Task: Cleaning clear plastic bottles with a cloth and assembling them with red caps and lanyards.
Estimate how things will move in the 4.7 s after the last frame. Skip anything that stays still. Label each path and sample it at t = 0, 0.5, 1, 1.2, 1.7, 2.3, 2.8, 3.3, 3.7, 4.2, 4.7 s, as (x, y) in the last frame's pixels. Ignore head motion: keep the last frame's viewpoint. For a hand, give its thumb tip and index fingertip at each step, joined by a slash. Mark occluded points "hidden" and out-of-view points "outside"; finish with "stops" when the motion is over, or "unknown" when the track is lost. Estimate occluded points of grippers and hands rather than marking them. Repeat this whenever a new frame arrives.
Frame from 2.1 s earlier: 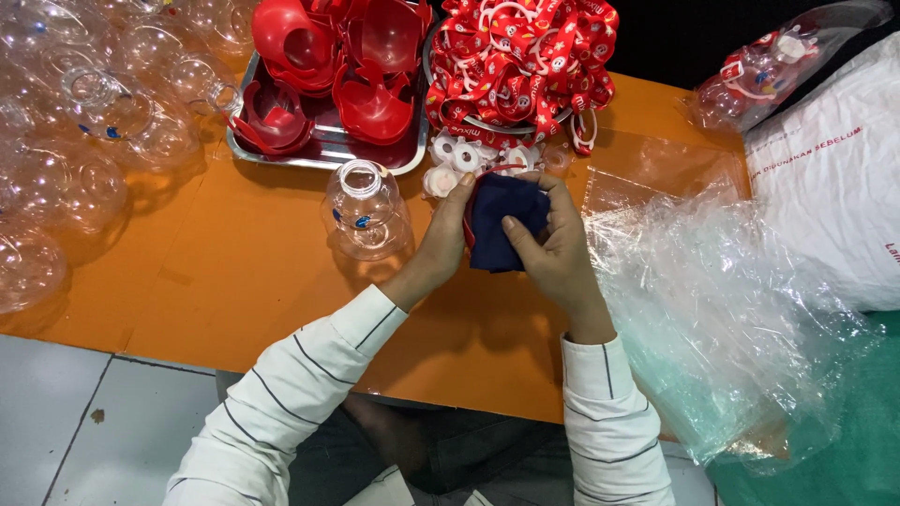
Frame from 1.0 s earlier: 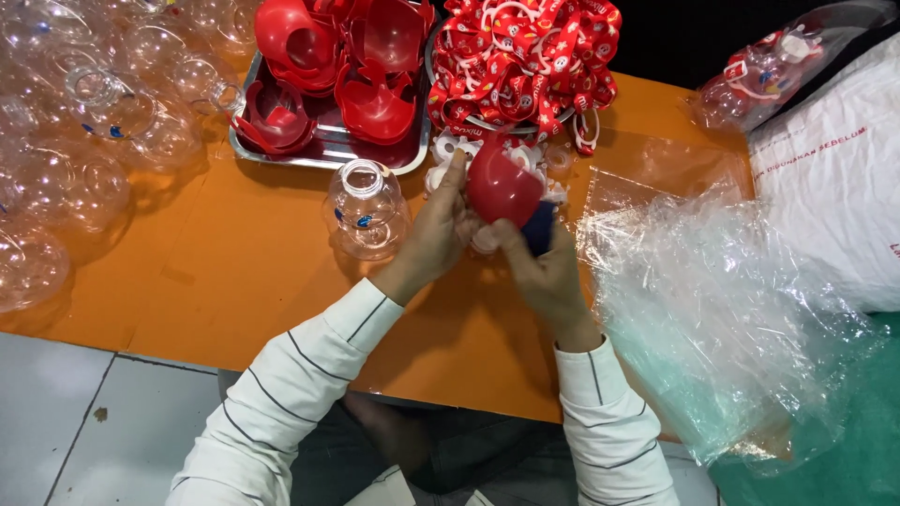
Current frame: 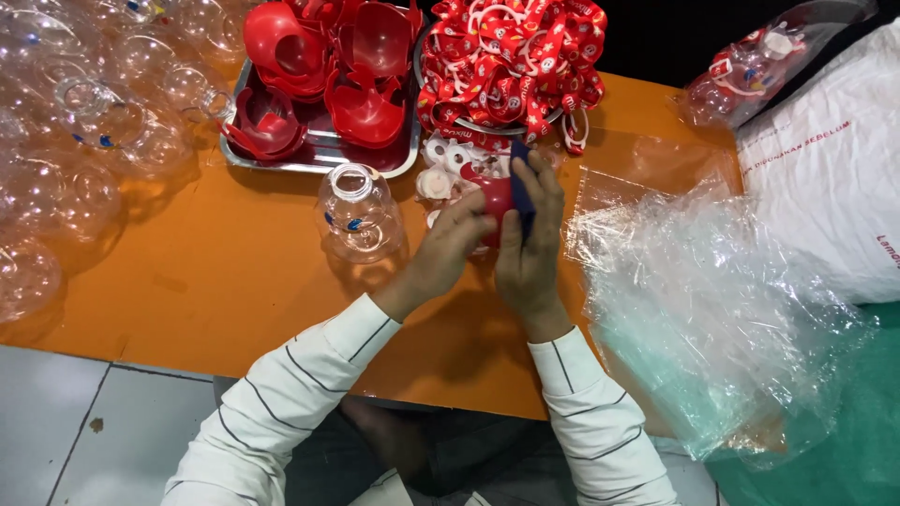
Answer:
navy blue cloth: (522, 186) (511, 192) (536, 182) (548, 186) (526, 183) (506, 191) (518, 187) (530, 190) (525, 191) (528, 190) (546, 189)
red plastic shell: (496, 205) (497, 202) (499, 198) (500, 213) (486, 213) (482, 194) (479, 179) (494, 203) (490, 206) (484, 209) (505, 220)
left hand: (491, 226)/(504, 207) (497, 279)/(498, 268) (494, 202)/(514, 184) (475, 197)/(504, 185) (485, 198)/(503, 199) (457, 178)/(479, 176) (448, 158)/(467, 157) (471, 191)/(492, 200) (510, 227)/(528, 228) (459, 186)/(482, 193) (475, 186)/(484, 218)
right hand: (514, 212)/(516, 162) (499, 228)/(480, 181) (531, 219)/(522, 164) (556, 209)/(530, 162) (495, 220)/(494, 168) (464, 233)/(474, 176) (503, 218)/(519, 165) (520, 217)/(530, 166) (509, 227)/(502, 180) (518, 227)/(511, 175) (561, 194)/(516, 185)

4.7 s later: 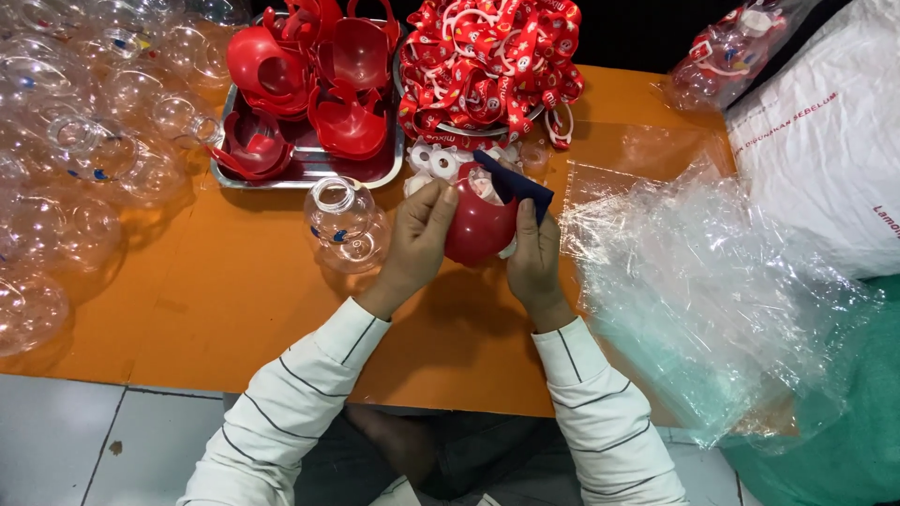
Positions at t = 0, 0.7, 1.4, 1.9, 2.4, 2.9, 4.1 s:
navy blue cloth: (516, 187) (497, 197) (478, 199) (490, 196) (489, 189) (483, 193) (491, 212)
red plastic shell: (480, 221) hidden hidden (462, 185) (463, 207) (453, 189) (462, 202)
left hand: (448, 190)/(460, 220) (469, 211)/(492, 226) (434, 183)/(450, 186) (438, 172)/(451, 177) (448, 198)/(469, 191) (433, 198)/(481, 188) (430, 186)/(446, 181)
right hand: (531, 191)/(487, 186) (475, 232)/(472, 177) (439, 244)/(447, 185) (461, 234)/(483, 173) (468, 223)/(482, 169) (464, 228)/(467, 173) (469, 225)/(509, 171)

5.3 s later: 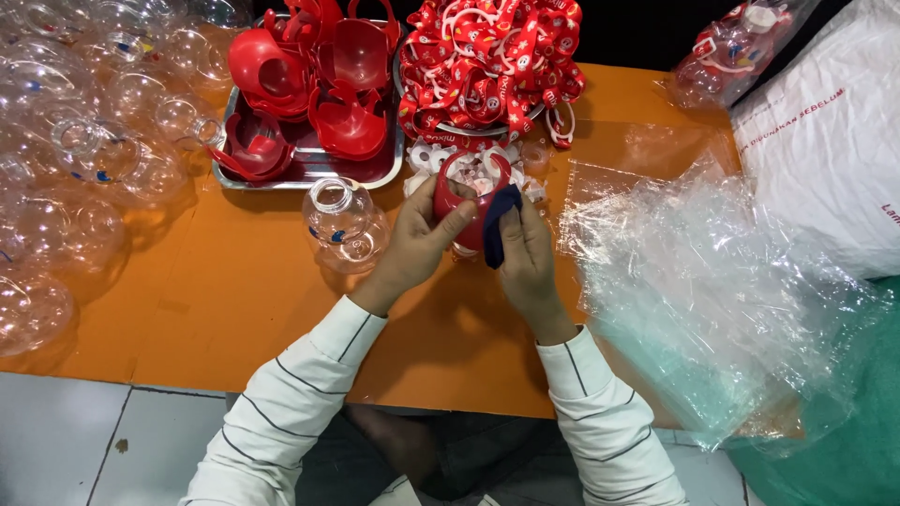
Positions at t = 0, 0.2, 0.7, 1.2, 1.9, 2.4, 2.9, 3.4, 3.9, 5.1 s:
navy blue cloth: (499, 222) (495, 221) (525, 209) (514, 211) (520, 217) (501, 228) (497, 224) (478, 218) (491, 206) (452, 247)
red plastic shell: (470, 208) (468, 209) (471, 199) (460, 202) (468, 210) (459, 202) (459, 185) (463, 182) (467, 196) (458, 212)
left hand: (471, 205)/(466, 196) (447, 179)/(461, 177) (465, 193)/(428, 150) (472, 197)/(444, 201) (456, 199)/(451, 181) (415, 188)/(431, 203) (426, 182)/(438, 197) (451, 208)/(467, 211) (463, 203)/(480, 205) (432, 192)/(462, 185)
right hand: (510, 206)/(486, 221) (508, 207)/(485, 232) (519, 208)/(481, 224) (500, 215)/(496, 177) (507, 217)/(483, 207) (488, 234)/(475, 205) (487, 235)/(473, 217) (460, 229)/(477, 176) (479, 219)/(480, 166) (452, 238)/(443, 240)

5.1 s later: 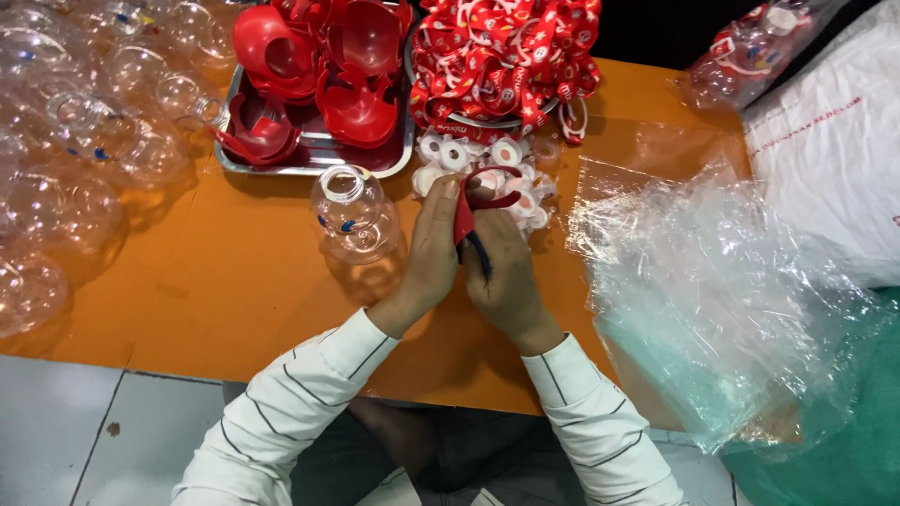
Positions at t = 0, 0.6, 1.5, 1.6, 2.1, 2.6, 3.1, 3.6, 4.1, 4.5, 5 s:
navy blue cloth: (477, 250) (500, 230) (421, 358) stops
red plastic shell: (470, 208) (479, 221) (461, 213) (471, 214) (486, 224) (440, 282) (445, 294) (458, 300) (460, 303) (455, 321) (438, 240)
clear plastic bottle: (354, 216) (354, 216) (354, 216) (354, 216) (354, 216) (369, 224) (386, 257) (406, 285) (408, 283) (433, 298) (412, 227)
left hand: (443, 186)/(474, 180) (517, 247)/(471, 165) (501, 230)/(450, 157) (508, 230)/(456, 162) (465, 249)/(423, 196) (404, 243)/(361, 193) (418, 282)/(386, 212) (427, 313)/(420, 232) (437, 321)/(433, 248) (456, 347)/(458, 235) (395, 274)/(398, 199)
right hand: (462, 234)/(452, 236) (486, 234)/(492, 216) (490, 276)/(480, 255) (512, 237)/(484, 231) (533, 203)/(515, 205) (470, 239)/(459, 263) (458, 241)/(456, 272) (461, 237)/(461, 266) (462, 240)/(464, 276) (450, 249)/(425, 268) (418, 290)/(453, 194)

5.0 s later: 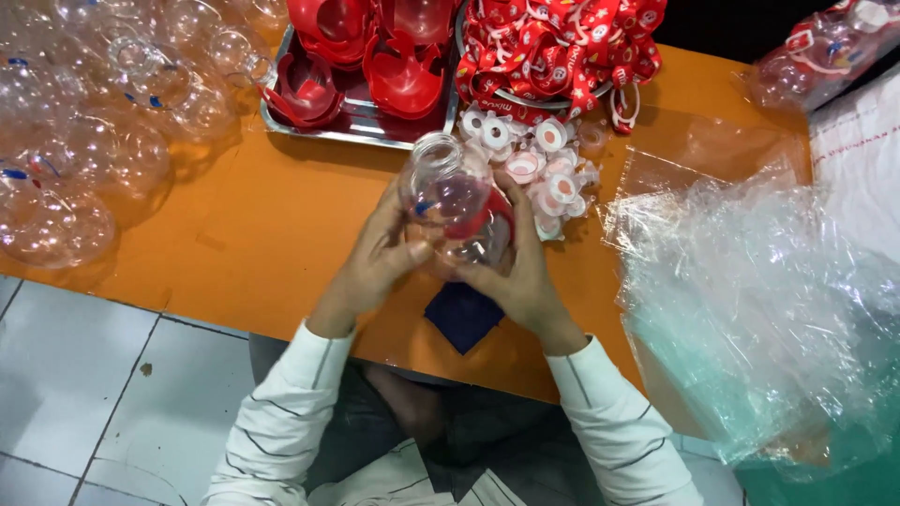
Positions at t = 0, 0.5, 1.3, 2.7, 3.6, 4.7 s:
red plastic shell: (478, 215) (417, 161) (416, 176) (395, 208) (395, 210) (384, 209)
clear plastic bottle: (453, 200) (411, 142) (415, 162) (396, 193) (398, 195) (387, 192)
left hand: (433, 244)/(442, 169) (448, 221)/(417, 137) (434, 207)/(422, 154) (429, 233)/(384, 136) (441, 226)/(376, 127) (416, 200)/(383, 139)
right hand: (452, 264)/(496, 170) (463, 190)/(492, 143) (433, 214)/(460, 161) (404, 242)/(440, 191) (533, 170)/(538, 151) (543, 168)/(548, 152)

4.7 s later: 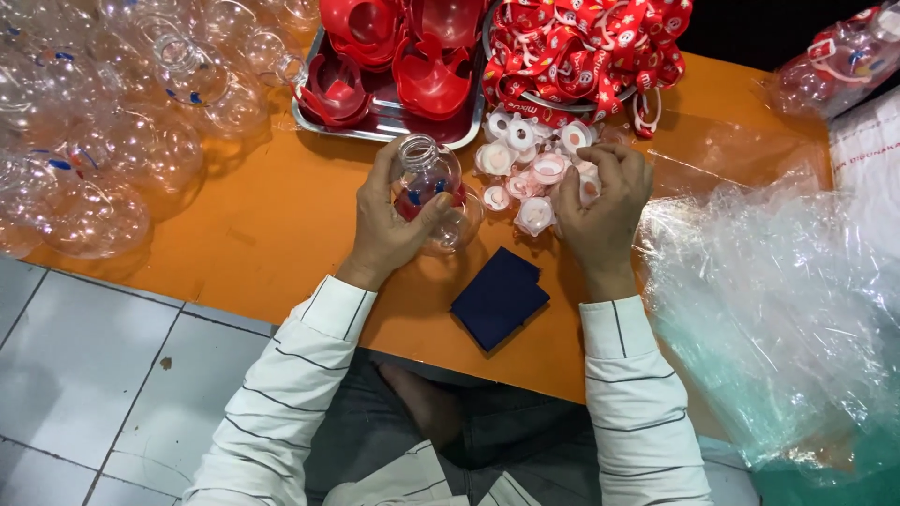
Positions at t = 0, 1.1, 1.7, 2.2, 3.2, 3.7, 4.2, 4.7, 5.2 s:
translucent white bottle cap: hidden hidden hidden hidden hidden (583, 172) (580, 168) (487, 172) (431, 175)
left hand: (454, 197)/(423, 138) (471, 222)/(432, 145) (472, 221)/(432, 146) (470, 223)/(435, 150) (475, 221)/(437, 144) (474, 223)/(438, 146) (473, 222)/(438, 147) (473, 226)/(436, 149) (466, 222)/(428, 155)
right hand: (573, 170)/(579, 155) (497, 191)/(524, 138) (439, 178)/(410, 127) (432, 186)/(404, 137) (555, 160)/(569, 121) (592, 197)/(586, 175) (592, 187)/(591, 178) (495, 188)/(505, 180) (448, 193)/(420, 163)

